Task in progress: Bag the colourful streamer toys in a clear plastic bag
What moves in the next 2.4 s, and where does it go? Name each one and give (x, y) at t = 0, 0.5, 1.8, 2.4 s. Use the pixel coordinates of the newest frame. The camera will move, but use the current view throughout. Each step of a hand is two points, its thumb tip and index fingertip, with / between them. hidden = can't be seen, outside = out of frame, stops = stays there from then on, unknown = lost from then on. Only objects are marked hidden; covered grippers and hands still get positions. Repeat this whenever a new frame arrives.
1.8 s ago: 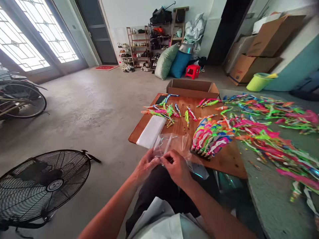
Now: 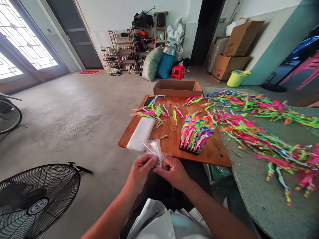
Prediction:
clear plastic bag: (155, 153) (156, 161) (155, 131) (166, 131)
left hand: (158, 158)/(158, 162) (149, 172)/(146, 178) (143, 132)/(144, 130) (172, 153)/(170, 150)
right hand: (155, 168)/(166, 173) (176, 141)/(181, 148) unknown

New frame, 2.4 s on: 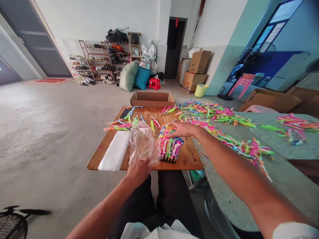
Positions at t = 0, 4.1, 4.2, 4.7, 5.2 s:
clear plastic bag: (143, 144) (164, 180) (167, 183) (171, 197) (179, 209)
bunch of colourful streamer toys: (169, 143) (169, 213) (169, 214) (170, 213) (180, 211)
left hand: (150, 167)/(148, 164) (152, 210)/(152, 211) (152, 213)/(152, 212) (149, 212)/(149, 207) (154, 180)/(156, 173)
right hand: (167, 136)/(168, 122) (179, 183)/(175, 197) (181, 189)/(180, 205) (193, 217)/(191, 230) (222, 213)/(209, 223)

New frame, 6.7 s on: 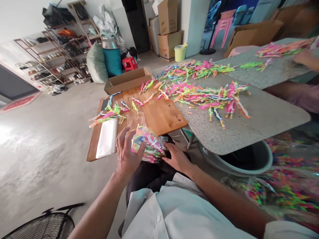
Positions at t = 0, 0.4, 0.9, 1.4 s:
clear plastic bag: (147, 142) (143, 142) (139, 140) (144, 141)
left hand: (145, 145)/(139, 134) (133, 140)/(131, 136) (134, 138)/(136, 139) (149, 143)/(150, 136)
right hand: (164, 159)/(163, 145) (164, 152)/(163, 143) (164, 150)/(162, 142) (163, 148)/(164, 139)

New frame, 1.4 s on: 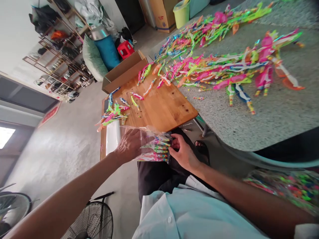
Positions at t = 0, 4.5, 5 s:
left hand: (151, 147)/(152, 139) (145, 137)/(142, 139) (146, 166)/(123, 145)
right hand: (170, 148)/(170, 136) (169, 146)/(169, 145) (178, 151)/(178, 151)

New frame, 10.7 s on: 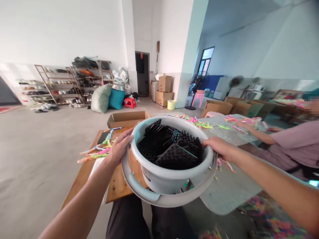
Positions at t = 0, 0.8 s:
pale plastic bucket of black racks: (172, 158) (168, 151)
left hand: (135, 134)/(136, 129) (153, 155)/(156, 130)

